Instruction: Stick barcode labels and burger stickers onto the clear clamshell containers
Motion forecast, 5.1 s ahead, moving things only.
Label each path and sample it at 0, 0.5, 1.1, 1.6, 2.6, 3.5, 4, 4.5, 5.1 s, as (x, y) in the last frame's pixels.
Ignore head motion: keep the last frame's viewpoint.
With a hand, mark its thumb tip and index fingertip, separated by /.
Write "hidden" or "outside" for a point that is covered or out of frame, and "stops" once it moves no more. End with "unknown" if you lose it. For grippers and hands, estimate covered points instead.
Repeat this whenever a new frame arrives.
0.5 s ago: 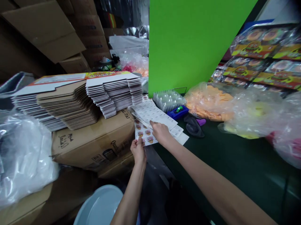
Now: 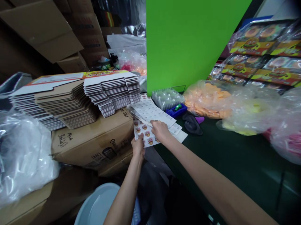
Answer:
white barcode label sheets: (153, 114) (152, 119) (198, 134) stops
burger sticker sheet: (145, 133) (184, 153) outside outside outside hidden hidden hidden hidden
left hand: (145, 131)/(143, 133) (183, 175)/(184, 172) outside/(253, 206) outside/(245, 193) outside/(277, 209) outside unknown
right hand: (154, 128)/(151, 126) (167, 135)/(166, 142) outside outside outside unknown

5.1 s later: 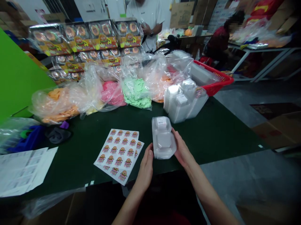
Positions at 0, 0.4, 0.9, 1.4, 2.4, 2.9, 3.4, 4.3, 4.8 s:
burger sticker sheet: (118, 149) (118, 150) (122, 158) (120, 163) (123, 157) (124, 157) (118, 157) stops
burger sticker: hidden hidden (127, 174) (127, 174) (128, 173) (127, 172) (128, 177) (163, 137) (167, 138)
left hand: (150, 152)/(153, 144) (116, 165)/(121, 155) (122, 178)/(126, 170) (128, 184)/(133, 173) (132, 181)/(135, 181) (127, 176)/(129, 180) (131, 185)/(135, 186) (159, 134)/(159, 137) (166, 134)/(164, 118)
right hand: (176, 130)/(170, 127) (155, 183)/(152, 186) (136, 183)/(136, 185) (137, 184)/(138, 185) (133, 182)/(133, 184) (132, 182)/(133, 186) (133, 179)/(135, 179) (170, 166)/(164, 165) (186, 153)/(181, 152)

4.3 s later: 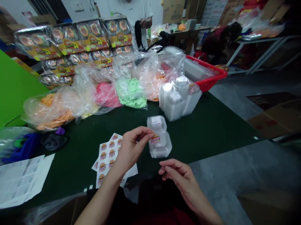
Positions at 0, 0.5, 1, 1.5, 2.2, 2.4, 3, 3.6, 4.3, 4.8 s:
burger sticker sheet: (116, 159) (116, 159) (116, 159) (116, 159) (116, 159) (116, 159) (116, 159) (118, 160) (120, 170) (120, 168)
clear clamshell container: (159, 135) (159, 135) (159, 135) (159, 135) (159, 135) (144, 138) (177, 126) (179, 138) stops
burger sticker: (155, 138) (161, 138) (162, 138) (161, 140) (143, 146) (144, 146) (178, 143) (182, 144) stops
left hand: (152, 134)/(153, 137) (160, 134)/(157, 117) (159, 135)/(161, 118) (159, 137)/(150, 117) (133, 152)/(133, 142) (138, 154)/(134, 142) (144, 158)/(133, 140) (114, 176)/(119, 163) (122, 195)/(126, 192) (122, 196)/(126, 192)
right hand: (165, 166)/(161, 165) (181, 152)/(176, 150) (165, 142)/(165, 136) (162, 141)/(165, 130) (153, 142)/(154, 131) (151, 147)/(153, 133) (181, 140)/(187, 127) (180, 155)/(181, 151) (125, 193)/(127, 194) (123, 194)/(125, 199)

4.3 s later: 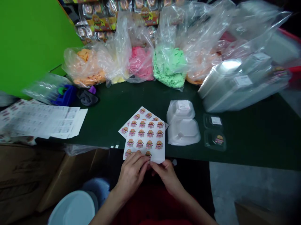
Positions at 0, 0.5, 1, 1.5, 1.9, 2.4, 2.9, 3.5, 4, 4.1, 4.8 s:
burger sticker sheet: (145, 141) (147, 139) (145, 137) (142, 132) stops
burger sticker: (148, 155) (148, 154) (144, 150) (147, 152) (156, 157) (183, 125) (192, 125) (190, 124) (189, 125) (189, 125) (196, 127)
left hand: (147, 162)/(150, 161) (147, 163)/(150, 161) (139, 151)/(141, 154) (142, 157)/(146, 156) (151, 158)/(154, 154) (177, 122)/(176, 126) (194, 119)/(191, 98) (191, 119)/(191, 101) (179, 121)/(177, 110) (175, 125)/(174, 118) (178, 129)/(179, 118)
right hand: (150, 162)/(148, 162) (149, 162)/(147, 166) (147, 159)/(144, 162) (151, 164)/(147, 162) (158, 159)/(153, 158) (188, 161)/(177, 154) (224, 152)/(210, 146) (215, 141)/(206, 132) (203, 134)/(197, 123) (201, 133)/(198, 119) (183, 133)/(190, 115)

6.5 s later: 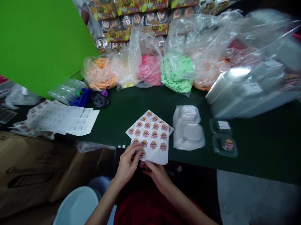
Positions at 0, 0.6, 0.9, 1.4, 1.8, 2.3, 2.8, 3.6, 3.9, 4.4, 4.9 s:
clear clamshell container: hidden hidden hidden hidden hidden (190, 124) (190, 124) (190, 124) (192, 123) (195, 124) (225, 120)
burger sticker: (142, 154) (141, 153) (141, 153) (147, 153) (150, 159) (185, 128) (194, 129) (195, 131) (195, 130) (203, 133) (212, 137)
left hand: (140, 153)/(144, 150) (139, 158)/(141, 162) (137, 156)/(138, 159) (142, 159)/(145, 160) (144, 155)/(145, 154) (180, 124)/(181, 127) (195, 123)/(194, 108) (191, 122)/(191, 105) (176, 128)/(179, 124) (180, 132)/(187, 126) (184, 134)/(188, 125)
right hand: (146, 161)/(144, 160) (143, 160)/(143, 155) (143, 160)/(143, 161) (147, 161)/(145, 159) (152, 162)/(149, 164) (184, 163)/(174, 158) (209, 160)/(198, 154) (200, 142)/(191, 135) (198, 137)/(201, 122) (190, 137)/(201, 121) (226, 135)/(233, 122)

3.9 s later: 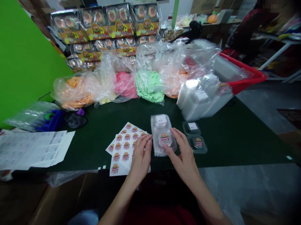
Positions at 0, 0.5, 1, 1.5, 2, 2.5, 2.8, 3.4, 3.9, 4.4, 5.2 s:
burger sticker sheet: (130, 153) (130, 153) (130, 153) (130, 153) (131, 157) (126, 160) (126, 161) (127, 159) (127, 150) stops
clear clamshell container: (164, 133) (166, 133) (187, 126) (191, 134) (193, 137) stops
burger sticker: (165, 139) (172, 140) (182, 142) (190, 143) (197, 144) stops
burger sticker: hidden hidden hidden hidden (142, 160) (142, 160) (141, 161) (141, 159) (130, 160) (142, 172) (162, 136)
left hand: (149, 140)/(153, 135) (151, 143)/(158, 136) (156, 144)/(160, 135) (148, 145)/(151, 139) (126, 158)/(130, 149) (139, 169)/(143, 166) (139, 168)/(142, 168) (137, 163)/(140, 164) (129, 163)/(132, 160) (137, 168)/(139, 163) (162, 132)/(161, 128)
right hand: (167, 145)/(168, 131) (163, 146)/(169, 130) (188, 139)/(192, 126) (190, 142)/(191, 133) (152, 181)/(149, 176) (139, 175)/(138, 177) (140, 175)/(140, 177) (137, 172)/(137, 170) (143, 170)/(143, 172) (144, 176)/(146, 180) (188, 148)/(184, 144)

